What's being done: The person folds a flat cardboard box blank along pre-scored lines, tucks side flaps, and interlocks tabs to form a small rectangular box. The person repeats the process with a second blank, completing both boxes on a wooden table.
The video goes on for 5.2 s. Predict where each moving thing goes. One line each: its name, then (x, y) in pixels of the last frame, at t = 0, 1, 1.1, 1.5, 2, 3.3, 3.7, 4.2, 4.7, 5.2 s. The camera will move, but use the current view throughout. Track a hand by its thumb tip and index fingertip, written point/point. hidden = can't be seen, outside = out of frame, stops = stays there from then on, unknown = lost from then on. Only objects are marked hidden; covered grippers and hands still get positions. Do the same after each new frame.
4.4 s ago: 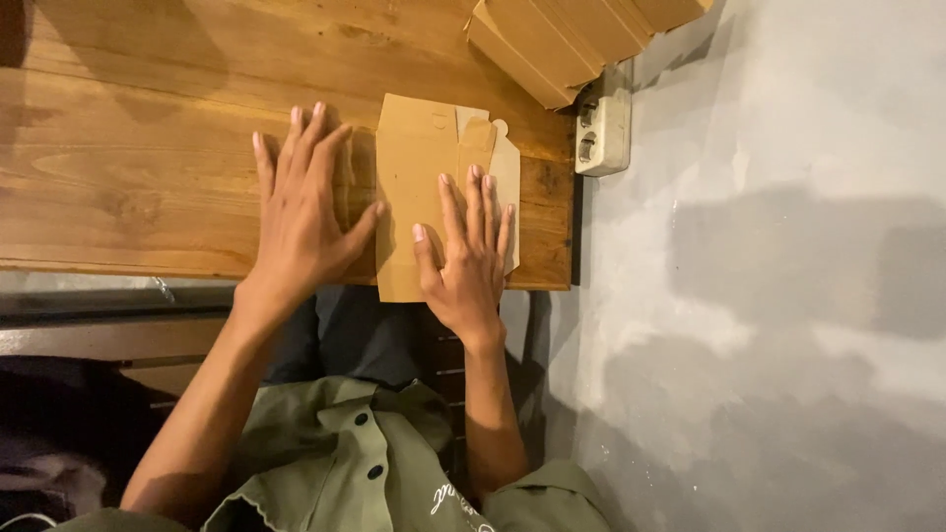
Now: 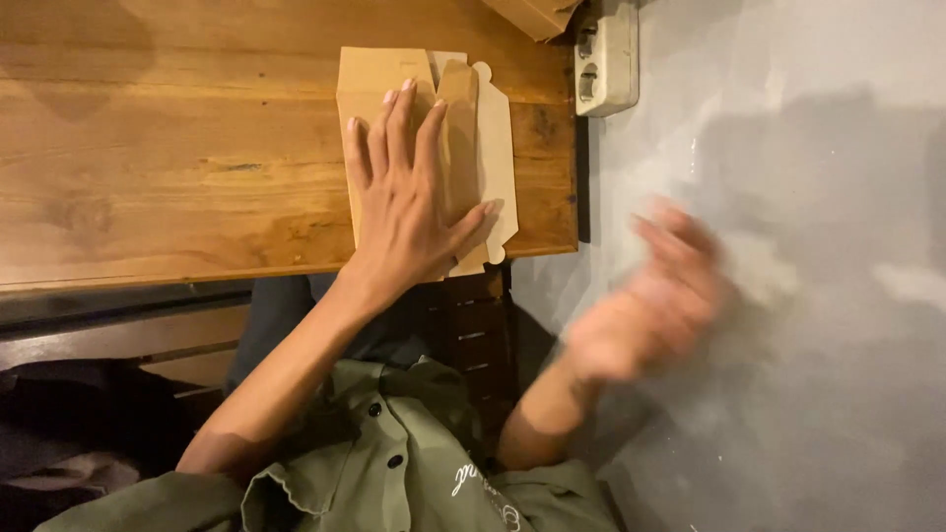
brown cardboard box blank: (429, 160) (350, 159) (335, 157) (285, 146) (200, 149) (190, 142) (188, 132) (199, 134) stops
left hand: (486, 194)/(435, 101) (214, 165)/(130, 81) (188, 162)/(139, 97) (189, 233)/(157, 146) (357, 270)/(343, 172) (346, 277)/(349, 197) (312, 202)/(325, 183) (317, 168)/(329, 159) (314, 172)/(326, 164) (323, 180)/(326, 166)
right hand: (692, 337)/(654, 310) (474, 239)/(471, 193) (465, 233)/(461, 187) (436, 222)/(438, 174) (404, 212)/(394, 168) (377, 209)/(375, 199) (398, 186)/(403, 182) (364, 185)/(377, 186) stops

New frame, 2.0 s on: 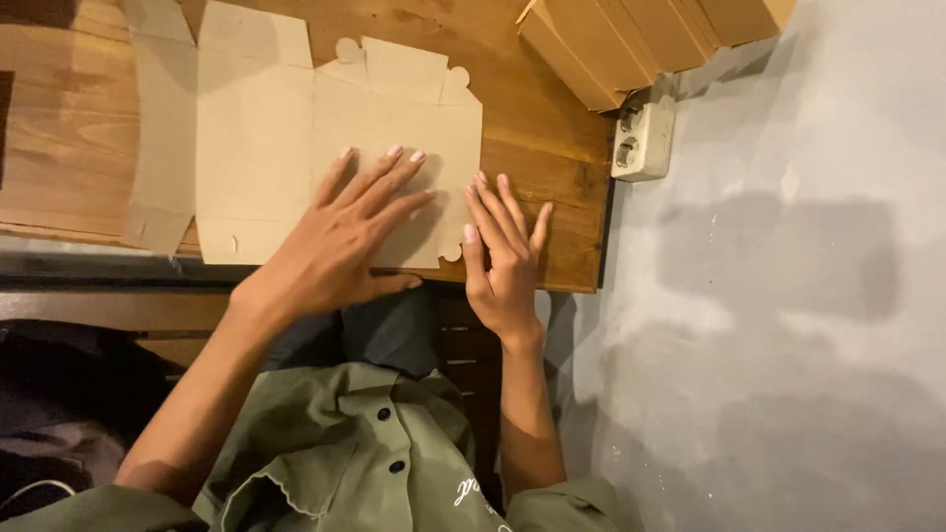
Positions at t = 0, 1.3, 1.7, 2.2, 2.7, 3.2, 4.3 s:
left hand: (417, 276)/(426, 187) (404, 281)/(426, 210) (403, 209)/(416, 194) (411, 180)/(421, 175) (408, 183)/(418, 178) (414, 192)/(419, 180) (417, 217)/(423, 166)
right hand: (470, 231)/(465, 192) (447, 225)/(449, 216) (472, 208)/(475, 206) (440, 202)/(451, 204) (439, 197)/(446, 201) (437, 199)/(444, 204) (422, 206)/(428, 204)

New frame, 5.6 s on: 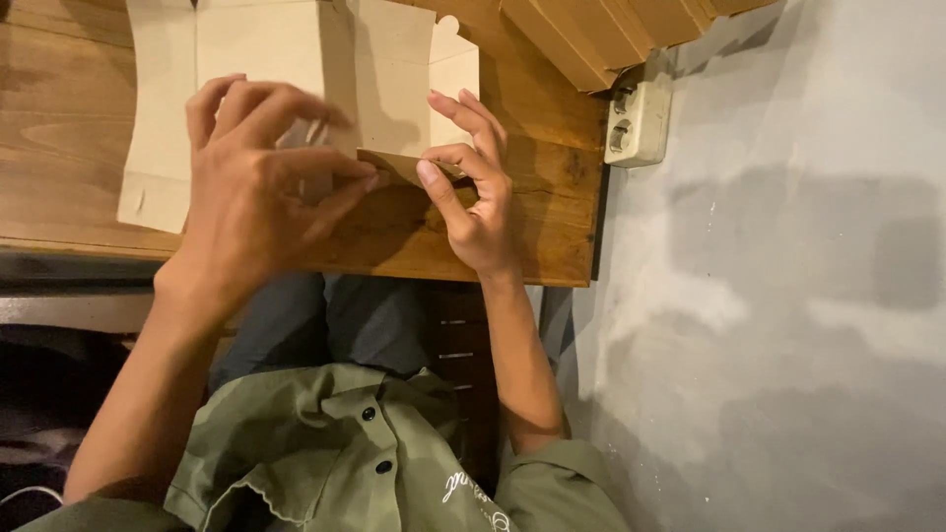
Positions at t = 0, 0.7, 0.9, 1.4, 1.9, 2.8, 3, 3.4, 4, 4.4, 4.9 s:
brown cardboard box blank: (325, 89) (334, 91) (334, 92) (333, 98) (325, 94) (298, 154) (302, 189) (317, 155) (299, 73) (299, 45) (307, 17)
left hand: (375, 169)/(359, 169) (378, 180)/(363, 176) (380, 177)/(358, 179) (380, 188)/(365, 179) (363, 194)/(356, 190) (341, 274)/(370, 248) (310, 308)/(370, 289) (264, 280)/(342, 267) outside (234, 193)/(223, 118) (254, 83)/(238, 89)
right hand: (423, 166)/(415, 176) (423, 168)/(413, 179) (423, 168)/(413, 179) (399, 188)/(388, 184) (387, 187)/(384, 186) (495, 145)/(508, 81) (463, 138)/(469, 75) (463, 128)/(449, 109) (311, 182)/(274, 187) (266, 150)/(266, 143) (286, 77)/(281, 86)

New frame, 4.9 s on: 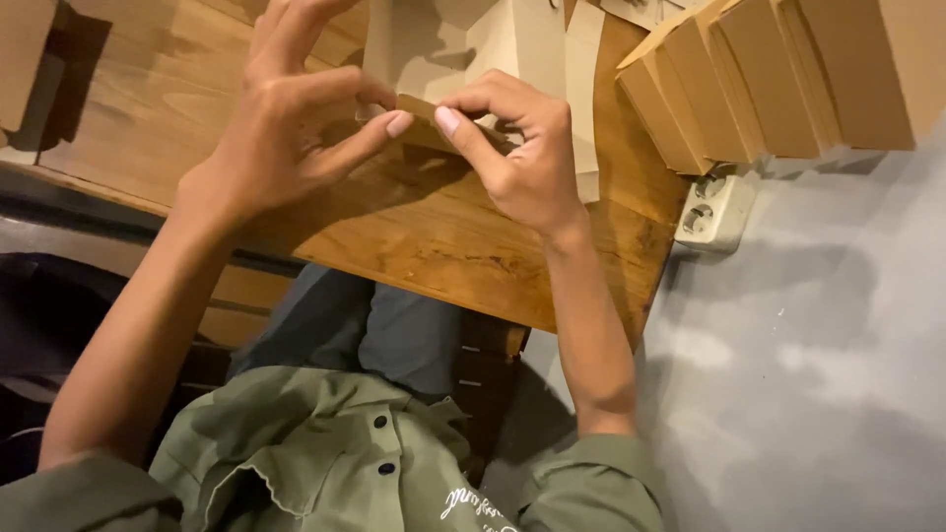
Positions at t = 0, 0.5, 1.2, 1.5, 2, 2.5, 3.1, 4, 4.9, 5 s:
brown cardboard box blank: (476, 62) (487, 55) (484, 56) (480, 61) (481, 61) (476, 63) (482, 67) (479, 54) (459, 45) (458, 40)
left hand: (406, 108)/(386, 108) (420, 124)/(387, 118) (423, 134)/(376, 127) (424, 134)/(377, 131) (410, 126)/(381, 131) (418, 135)/(368, 135) (428, 144)/(380, 140) (411, 114)/(360, 115) (399, 92)/(355, 119) (400, 87)/(355, 118)
right hand: (441, 111)/(433, 117) (444, 109)/(437, 121) (435, 119)/(429, 118) (436, 134)/(423, 112) (444, 119)/(437, 91) (438, 130)/(430, 102) (433, 133)/(422, 94) (525, 118)/(514, 69) (494, 97)/(495, 97) (495, 98)/(496, 100)

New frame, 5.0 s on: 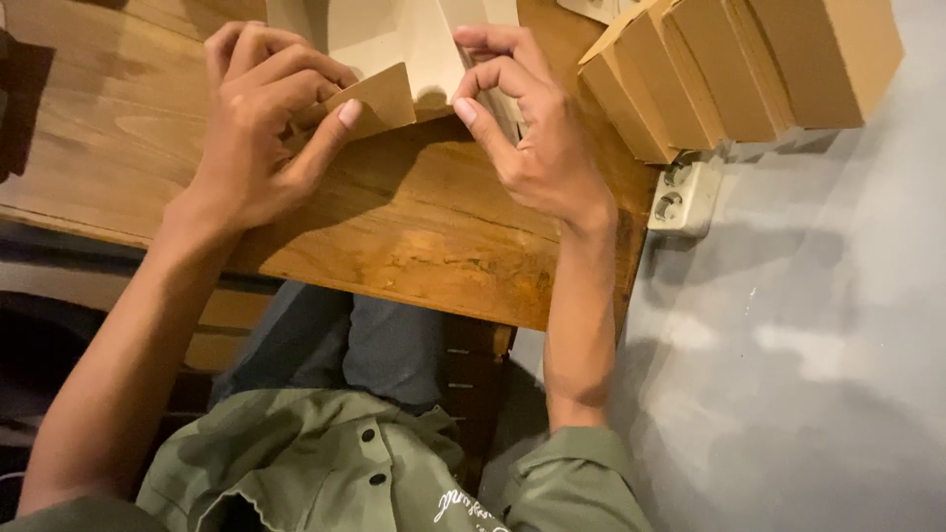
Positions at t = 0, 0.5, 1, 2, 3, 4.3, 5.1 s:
brown cardboard box blank: (414, 52) (412, 61) (410, 69) (406, 66) (435, 82) (486, 42) (419, 24)
left hand: (359, 102)/(316, 135) (371, 120)/(359, 129) (375, 124)/(358, 134) (388, 139)/(381, 131) (392, 165)/(386, 153) (627, 65)/(593, 139) (551, 37)/(551, 63)
right hand: (456, 106)/(456, 109) (413, 133)/(429, 118) (394, 136)/(401, 140) (391, 153)/(399, 153) (479, 115)/(489, 103) (583, 50)/(584, 35) (545, 56)/outside

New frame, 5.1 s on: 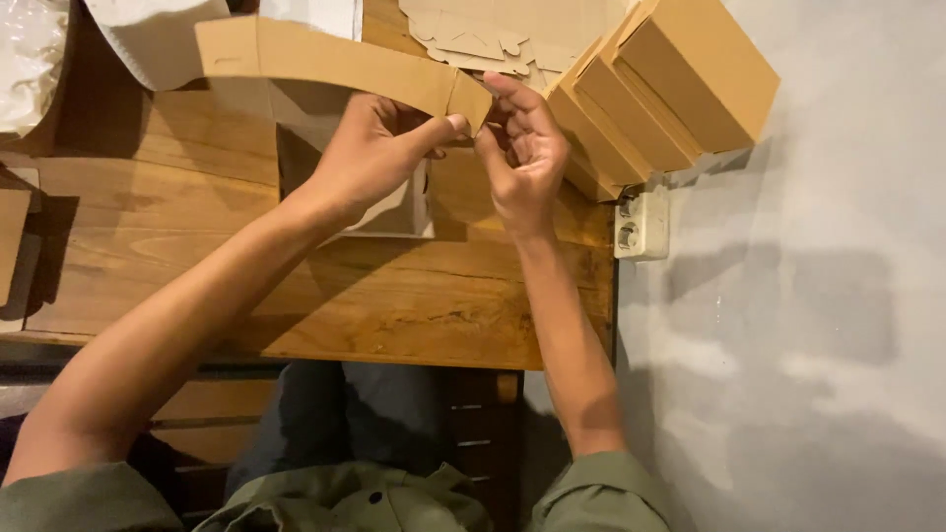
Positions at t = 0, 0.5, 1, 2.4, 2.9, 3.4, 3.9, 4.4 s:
brown cardboard box blank: (362, 126) (360, 124) (381, 100) (380, 96) (383, 97) (381, 93) (386, 93) (389, 100)
left hand: (467, 118)/(474, 137) (455, 123)/(441, 146) (459, 123)/(462, 114) (462, 122)/(465, 116) (465, 127)/(467, 117) (461, 113)/(453, 108) (468, 126)/(463, 108) (461, 118)/(455, 113)
right hand: (473, 130)/(490, 84) (484, 120)/(493, 90) (492, 118)/(506, 89) (481, 125)/(493, 83) (475, 126)/(492, 81) (471, 124)/(489, 92) (471, 130)/(478, 108) (456, 141)/(481, 124)

